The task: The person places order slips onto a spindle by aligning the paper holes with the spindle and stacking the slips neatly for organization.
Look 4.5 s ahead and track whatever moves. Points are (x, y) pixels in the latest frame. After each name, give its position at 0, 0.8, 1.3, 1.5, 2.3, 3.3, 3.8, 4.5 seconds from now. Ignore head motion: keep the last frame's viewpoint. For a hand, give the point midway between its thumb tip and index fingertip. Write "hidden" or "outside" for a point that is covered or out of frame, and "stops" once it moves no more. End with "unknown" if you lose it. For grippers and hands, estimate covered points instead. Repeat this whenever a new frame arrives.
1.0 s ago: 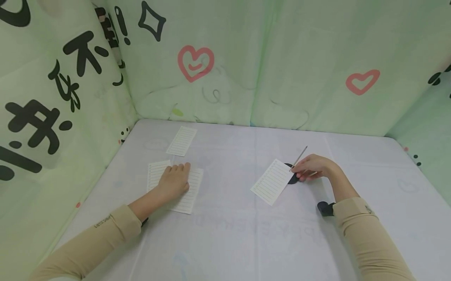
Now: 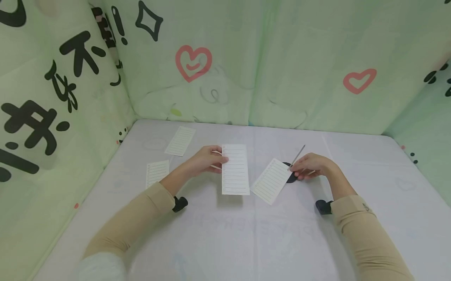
white lined order slip: (235, 169) (267, 172) (280, 179) (280, 181) (289, 160) stops
left hand: (233, 158) (265, 158) (278, 163) (279, 164) (279, 172) stops
right hand: (295, 171) (321, 143) (304, 150) (300, 154) (313, 142) (310, 144) stops

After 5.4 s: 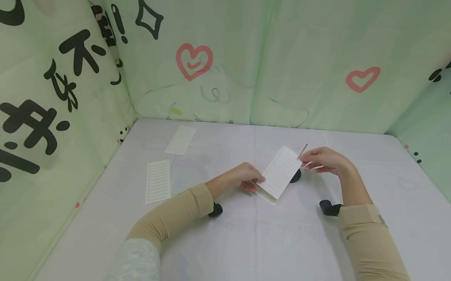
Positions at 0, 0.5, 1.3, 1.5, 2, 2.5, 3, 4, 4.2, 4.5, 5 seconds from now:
white lined order slip: (280, 173) (277, 178) (275, 182) stops
left hand: (269, 180) (266, 185) (264, 188) (264, 187) (264, 188) (256, 181) (225, 165) (164, 162) (165, 164) stops
right hand: (303, 160) (300, 165) (298, 170) stops

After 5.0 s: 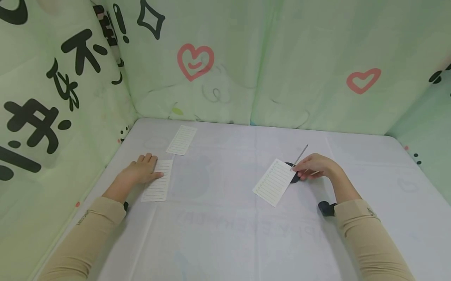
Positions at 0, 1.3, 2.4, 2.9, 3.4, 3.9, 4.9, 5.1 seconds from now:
white lined order slip: (158, 182) (159, 181) (163, 183) (179, 177) (208, 179) (232, 184) (263, 185) (266, 187)
left hand: (167, 165) (168, 166) (168, 160) (181, 158) (210, 158) (233, 163) (261, 161) (266, 162)
right hand: (298, 171) (298, 171) (297, 171) (297, 170) (298, 170) (298, 171) (306, 148) (294, 154)

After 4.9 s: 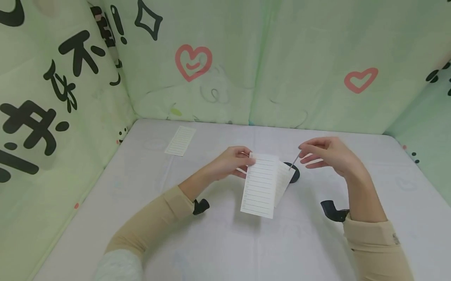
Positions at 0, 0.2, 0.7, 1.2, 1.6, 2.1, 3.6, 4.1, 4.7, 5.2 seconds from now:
white lined order slip: (261, 185) (264, 187) (265, 186) (273, 177) (285, 163) (290, 159) (289, 160) (288, 161) (281, 170) (277, 177)
left hand: (260, 161) (264, 162) (266, 162) (269, 170) (273, 172) (277, 169) (277, 170) (276, 171) (270, 178) (267, 183)
right hand: (305, 148) (293, 154) (285, 162) (297, 154) (311, 146) (314, 143) (313, 143) (312, 144) (305, 158) (301, 166)

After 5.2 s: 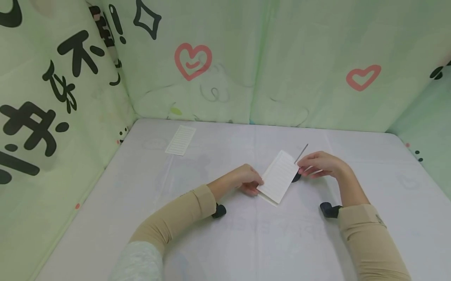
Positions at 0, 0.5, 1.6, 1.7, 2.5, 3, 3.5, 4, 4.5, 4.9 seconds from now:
white lined order slip: (180, 140) (180, 140) (180, 140) (180, 140) (180, 140) (180, 140) (186, 135) stops
left hand: (267, 183) (266, 185) (264, 186) (262, 184) (209, 143) (191, 133) (186, 133) (189, 133) stops

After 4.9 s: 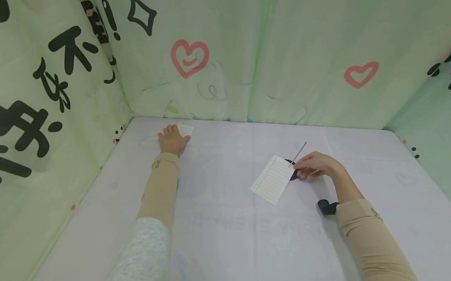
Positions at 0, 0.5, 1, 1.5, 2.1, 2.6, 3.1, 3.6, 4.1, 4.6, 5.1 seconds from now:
white lined order slip: (184, 133) (185, 132) (187, 132) (191, 137) (211, 137) (228, 149) (244, 158) (260, 166) (272, 173) (280, 165) (291, 156)
left hand: (189, 131) (190, 130) (190, 129) (193, 125) (212, 130) (229, 144) (244, 151) (258, 157) (270, 164) (275, 167) (277, 168)
right hand: (298, 168) (299, 168) (298, 168) (298, 168) (298, 168) (298, 168) (309, 158) (318, 143) (300, 151) (308, 146) (316, 139)

